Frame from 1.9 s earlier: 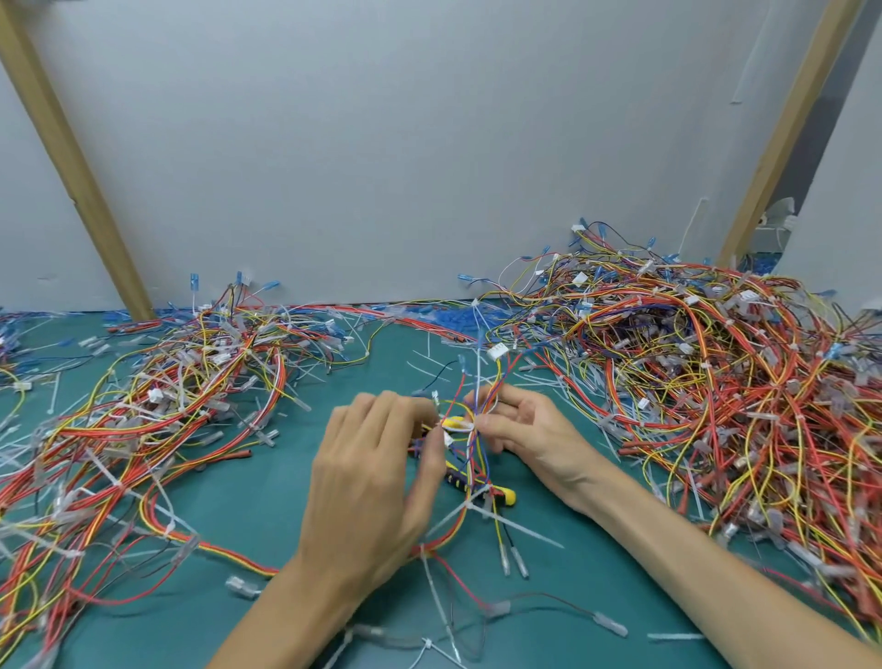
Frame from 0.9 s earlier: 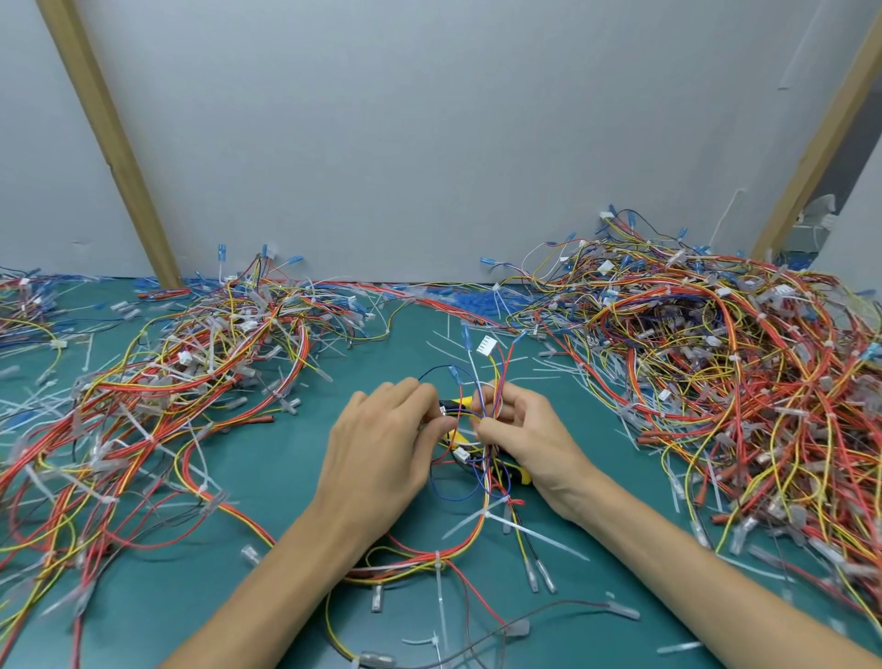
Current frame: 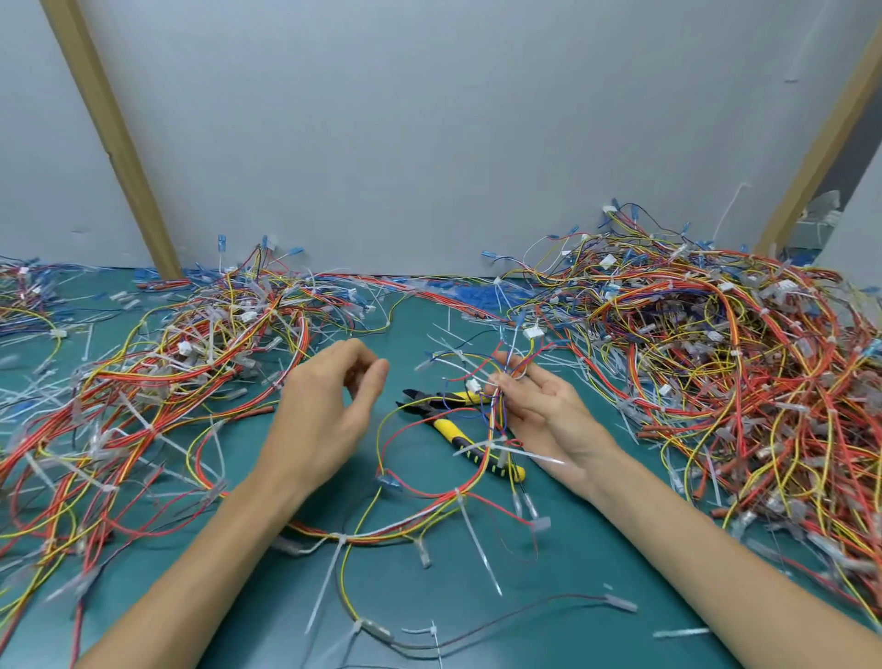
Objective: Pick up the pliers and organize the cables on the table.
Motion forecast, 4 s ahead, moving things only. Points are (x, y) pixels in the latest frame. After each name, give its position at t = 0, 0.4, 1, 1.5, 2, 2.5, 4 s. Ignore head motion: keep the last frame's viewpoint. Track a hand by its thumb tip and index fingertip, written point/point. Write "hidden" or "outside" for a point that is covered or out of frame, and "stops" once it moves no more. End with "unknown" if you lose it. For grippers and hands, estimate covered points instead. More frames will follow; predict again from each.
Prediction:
multicolored wire harness with zip ties: (462, 491) (487, 461) (516, 457) (517, 488) (523, 483) (484, 478) (528, 477)
thin yellow and black wire with connectors: (354, 617) (385, 547) (407, 555) (323, 326) (347, 315) (359, 218) (313, 353)
left hand: (379, 366)/(373, 381) (419, 421)/(409, 429) (433, 464)/(435, 433) (321, 328)/(332, 323) (350, 299)/(328, 318) (368, 206)/(354, 246) (505, 562)/(499, 569)
right hand: (499, 383)/(491, 356) (535, 361)/(533, 344) (551, 357)/(545, 357) (525, 390)/(502, 370) (525, 374)/(513, 365) (479, 400)/(506, 433) (530, 350)/(526, 338)

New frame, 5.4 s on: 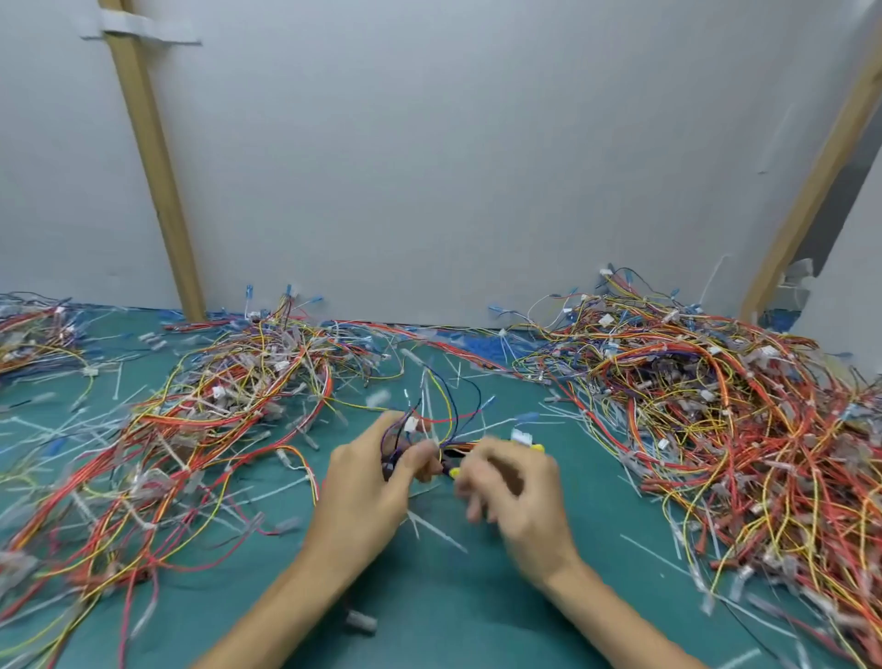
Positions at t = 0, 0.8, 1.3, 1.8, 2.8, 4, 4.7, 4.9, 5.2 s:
multicolored wire harness with zip ties: (402, 466) (412, 486) (411, 518) (418, 483) (452, 527) (430, 550) (458, 556) (455, 545) (446, 550)
left hand: (430, 442)/(426, 449) (420, 439)/(428, 427) (421, 433)/(417, 421) (380, 412)/(399, 448) (474, 472)/(484, 469) (388, 550)/(374, 542) (456, 599)/(431, 580) (447, 575)/(432, 569) (440, 574)/(429, 576)
right hand: (462, 461)/(462, 481) (506, 419)/(510, 414) (508, 418)/(511, 415) (526, 416)/(526, 413) (521, 420)/(524, 415) (510, 438)/(514, 428) (502, 437)/(534, 416) (513, 433)/(547, 419) (563, 433)/(578, 418)

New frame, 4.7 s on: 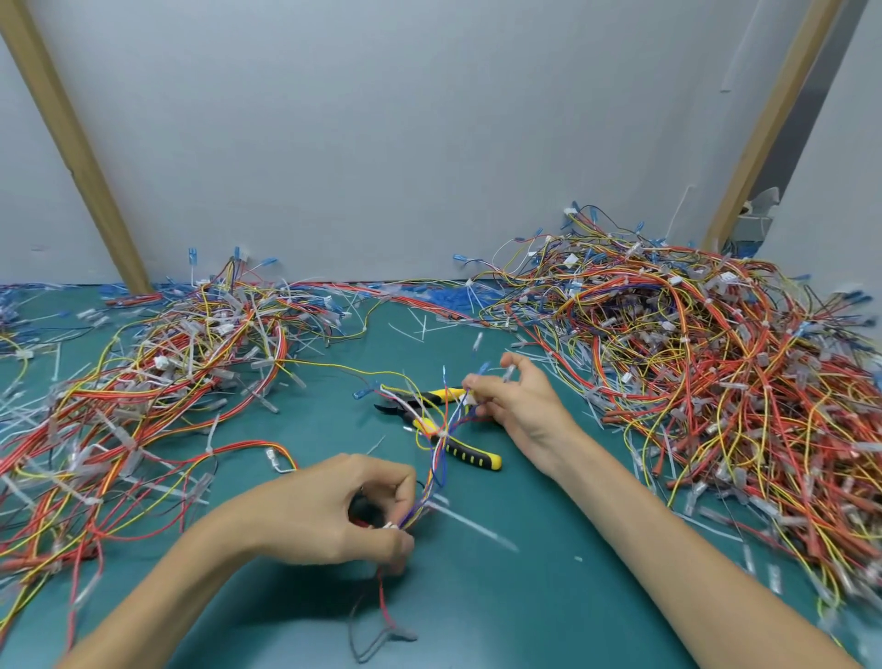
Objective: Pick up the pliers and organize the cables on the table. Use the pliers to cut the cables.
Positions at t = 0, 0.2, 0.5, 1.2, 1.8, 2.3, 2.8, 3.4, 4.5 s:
multicolored wire harness with zip ties: (420, 501) (419, 491) (410, 496) (395, 468) (394, 469) (415, 466) (433, 456) (422, 451) (386, 392)
left hand: (415, 540)/(388, 525) (408, 519)/(389, 514) (396, 518)/(385, 522) (413, 397)/(448, 381) (367, 401)/(367, 399) (427, 426)/(426, 423) (453, 457)/(441, 417) (427, 453)/(428, 371) (361, 414)/(387, 410)
right hand: (464, 383)/(495, 360) (476, 379)/(508, 362) (527, 375)/(541, 358) (500, 384)/(485, 371) (469, 373)/(455, 380) (461, 373)/(467, 383) (470, 364)/(475, 375) (477, 359)/(481, 370) (416, 438)/(452, 373)

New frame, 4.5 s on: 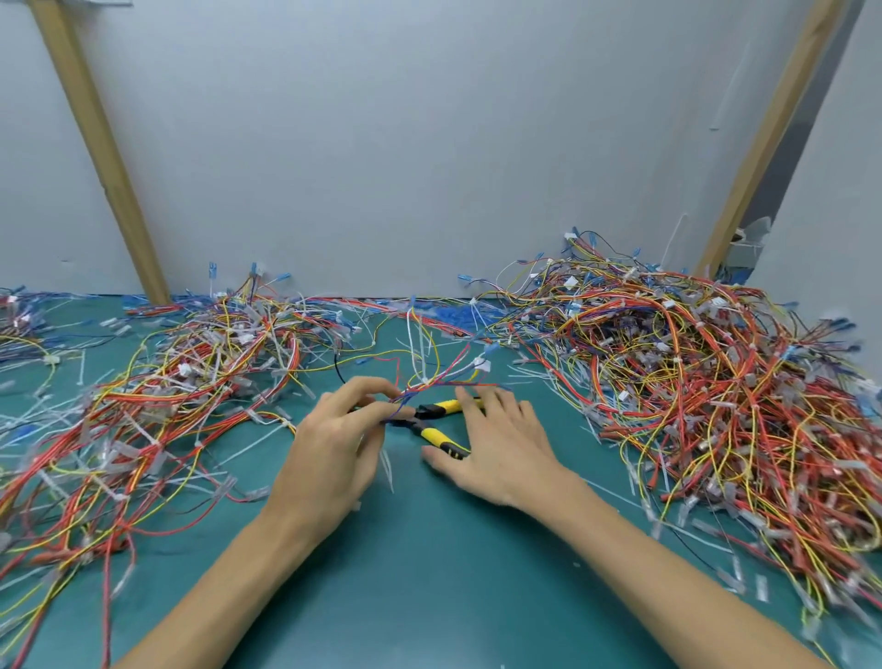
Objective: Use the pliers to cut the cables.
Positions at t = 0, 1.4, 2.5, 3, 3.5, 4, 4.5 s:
yellow and black cutting pliers: (436, 426) (504, 423) (499, 443) (504, 432) (498, 446) (495, 447) (497, 456)
multicolored wire harness with zip ties: (397, 403) (428, 447) (433, 445) (425, 463) (422, 449) (426, 451) (435, 454)
left hand: (373, 423)/(397, 420) (456, 437)/(441, 408) (420, 435)/(415, 444) (433, 455)/(419, 470) (424, 445)/(407, 452) (430, 449)/(411, 455) (442, 446)/(418, 456)
right hand: (423, 447)/(457, 387) (504, 441)/(522, 435) (501, 456)/(516, 435) (506, 447)/(517, 424) (500, 462)/(513, 433) (495, 465)/(509, 442) (493, 470)/(530, 473)

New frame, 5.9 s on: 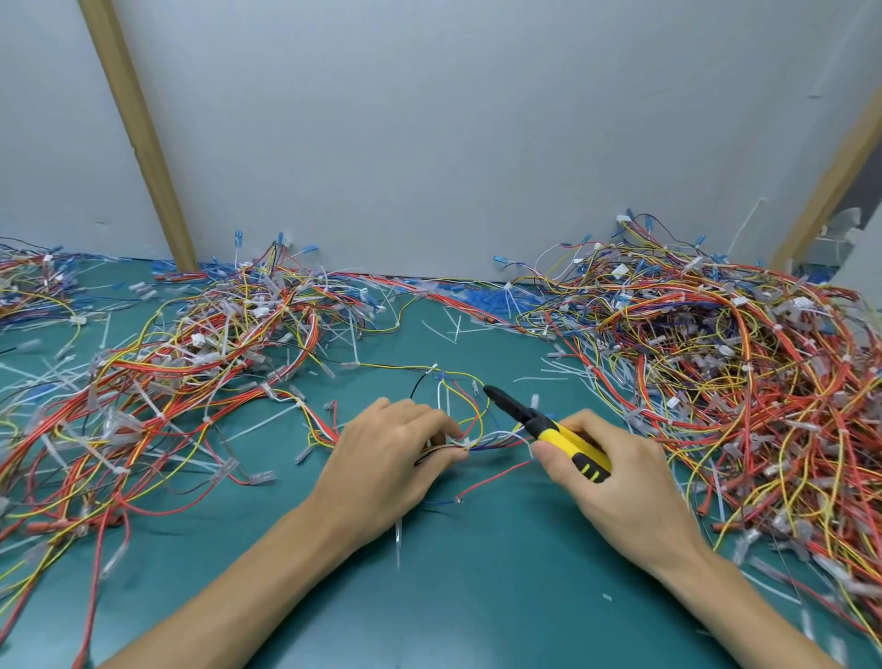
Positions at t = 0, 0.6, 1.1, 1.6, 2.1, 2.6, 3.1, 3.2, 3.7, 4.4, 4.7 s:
yellow and black cutting pliers: (551, 435) (539, 439) (589, 407) (592, 406) (584, 411) (574, 419) (569, 423) (578, 424) (546, 433) (546, 427) (530, 449)
multicolored wire harness with zip ties: (451, 444) (461, 459) (467, 442) (469, 440) (472, 441) (462, 450) (459, 449) (455, 440) (451, 434) (445, 439) (442, 438)
left hand: (467, 452)/(458, 441) (496, 461)/(496, 429) (439, 421)/(452, 414) (454, 444)/(457, 439) (475, 442)/(466, 449) (453, 430)/(456, 459) (453, 423)/(442, 459) (451, 415)/(435, 452) (471, 439)/(444, 440) (447, 447)/(449, 444) (458, 453)/(453, 437)
right hand: (537, 446)/(561, 457) (512, 462)/(536, 452) (550, 431)/(575, 443) (553, 426)/(575, 441) (549, 433)/(566, 444) (541, 440)/(562, 448) (537, 442)/(560, 448) (542, 441)/(560, 441) (537, 451)/(555, 443) (547, 454)/(570, 417) (535, 478)/(543, 437)

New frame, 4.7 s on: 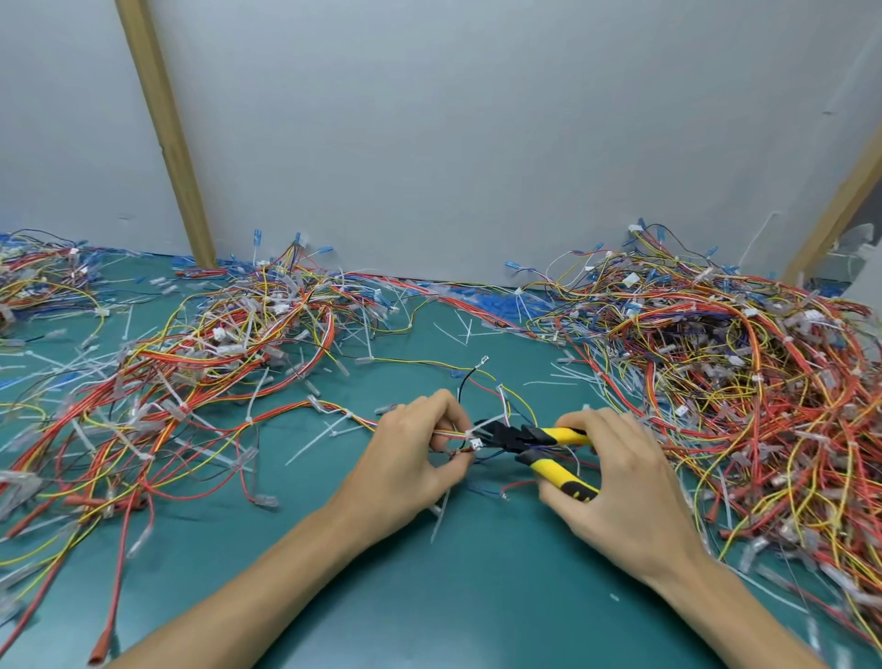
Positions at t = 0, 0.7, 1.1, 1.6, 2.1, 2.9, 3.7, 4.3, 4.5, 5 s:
yellow and black cutting pliers: (540, 450) (539, 449) (537, 451) (538, 452) (535, 457) (538, 475) (580, 433) (593, 420) (605, 412) (614, 404)
multicolored wire harness with zip ties: (455, 436) (449, 423) (447, 427) (447, 432) (450, 441) (455, 451) (473, 427) (481, 425) (479, 416) (492, 406)
left hand: (470, 451)/(465, 435) (461, 419)/(461, 408) (461, 431)/(463, 414) (458, 433)/(463, 436) (464, 449)/(469, 444) (467, 462)/(468, 456) (456, 413)/(469, 427) (469, 416)/(474, 424) (439, 386)/(449, 388) (520, 495)/(525, 480)
right hand: (545, 478)/(554, 438) (536, 482)/(550, 448) (534, 484)/(550, 449) (547, 484)/(554, 443) (546, 489)/(552, 452) (579, 508)/(583, 492) (560, 465)/(563, 452) (556, 439)/(598, 460) (570, 427)/(602, 451) (576, 420)/(588, 431)

